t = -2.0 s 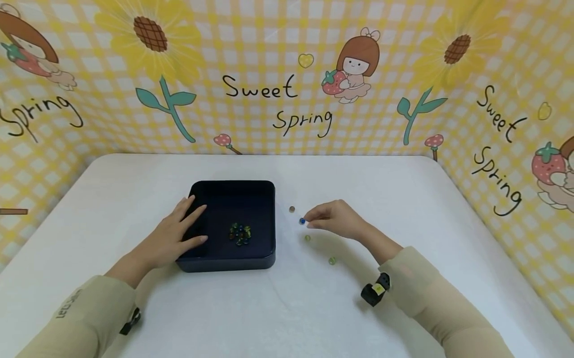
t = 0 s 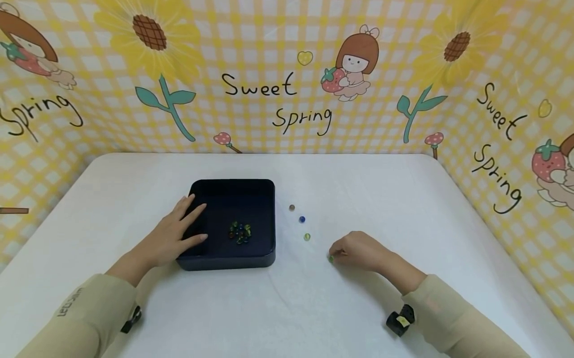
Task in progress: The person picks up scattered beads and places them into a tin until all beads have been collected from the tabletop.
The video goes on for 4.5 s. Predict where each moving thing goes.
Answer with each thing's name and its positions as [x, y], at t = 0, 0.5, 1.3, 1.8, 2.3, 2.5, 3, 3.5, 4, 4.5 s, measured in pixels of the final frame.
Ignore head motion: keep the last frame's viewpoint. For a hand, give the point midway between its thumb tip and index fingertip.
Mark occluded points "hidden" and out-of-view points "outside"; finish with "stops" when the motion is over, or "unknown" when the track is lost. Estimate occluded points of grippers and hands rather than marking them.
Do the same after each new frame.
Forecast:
green glass bead: [331, 259] [324, 252] [285, 224] [261, 218] [247, 215] [243, 216] stops
right hand: [323, 257] [316, 251] [276, 224] [253, 216] [237, 214] [232, 214] [229, 215] [230, 216] [233, 210] [250, 205]

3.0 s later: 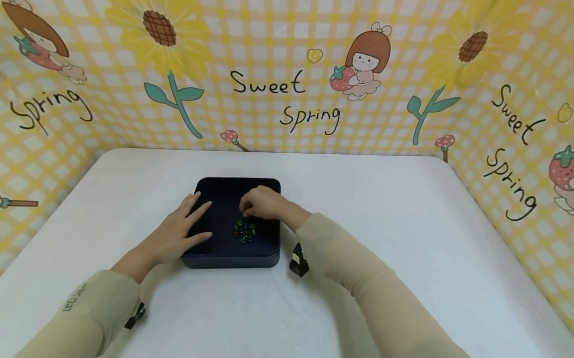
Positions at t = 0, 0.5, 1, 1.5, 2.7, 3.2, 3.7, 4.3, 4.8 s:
green glass bead: [313, 238] [313, 238] [313, 238] [313, 238] [313, 238] [313, 238] [312, 235] [299, 231] [269, 223]
right hand: [234, 214] [235, 214] [239, 208] [256, 204] [301, 228] [307, 235] [302, 236] [287, 229] [260, 222]

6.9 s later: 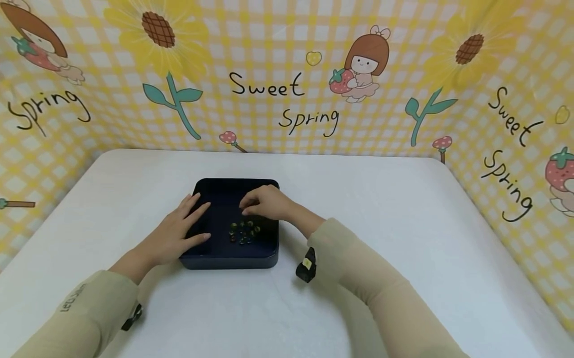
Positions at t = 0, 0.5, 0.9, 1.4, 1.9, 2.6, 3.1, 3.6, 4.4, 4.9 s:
blue glass bead: [306, 221] [306, 221] [306, 221] [306, 221] [306, 221] [304, 221] [292, 212] [270, 204] [246, 216] [245, 219]
right hand: [232, 210] [250, 203] [267, 202] [286, 208] [296, 215] [294, 219] [283, 210] [262, 204] [236, 215] [235, 218]

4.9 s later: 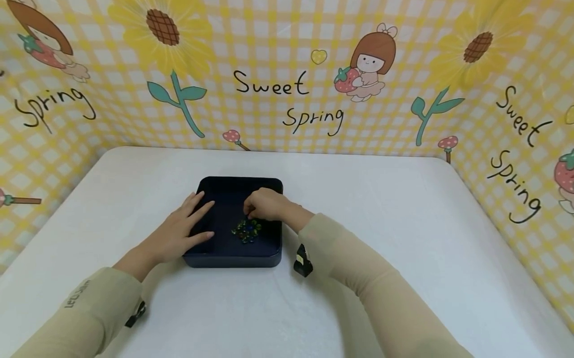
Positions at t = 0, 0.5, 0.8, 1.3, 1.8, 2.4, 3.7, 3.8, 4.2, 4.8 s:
amber glass bead: [299, 208] [299, 208] [299, 208] [299, 208] [299, 208] [300, 208] [281, 190] [274, 192] [254, 203] [253, 211]
right hand: [238, 217] [236, 212] [242, 209] [263, 198] [278, 199] [289, 205] [271, 189] [264, 192] [244, 202] [243, 210]

